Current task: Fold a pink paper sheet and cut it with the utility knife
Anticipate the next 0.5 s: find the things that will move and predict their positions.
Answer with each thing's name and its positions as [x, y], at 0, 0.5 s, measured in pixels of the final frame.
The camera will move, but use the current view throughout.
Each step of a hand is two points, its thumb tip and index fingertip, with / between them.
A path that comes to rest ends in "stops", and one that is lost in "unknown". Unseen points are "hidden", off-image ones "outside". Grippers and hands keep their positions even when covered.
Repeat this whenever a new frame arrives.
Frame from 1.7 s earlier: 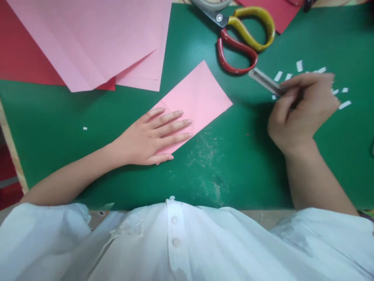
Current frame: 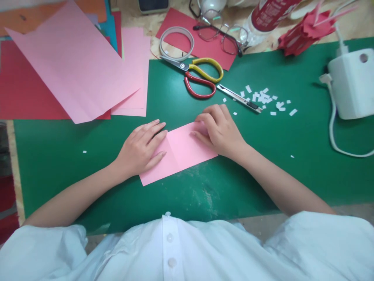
right hand: [191, 131]/[193, 121] [197, 148]/[199, 152]

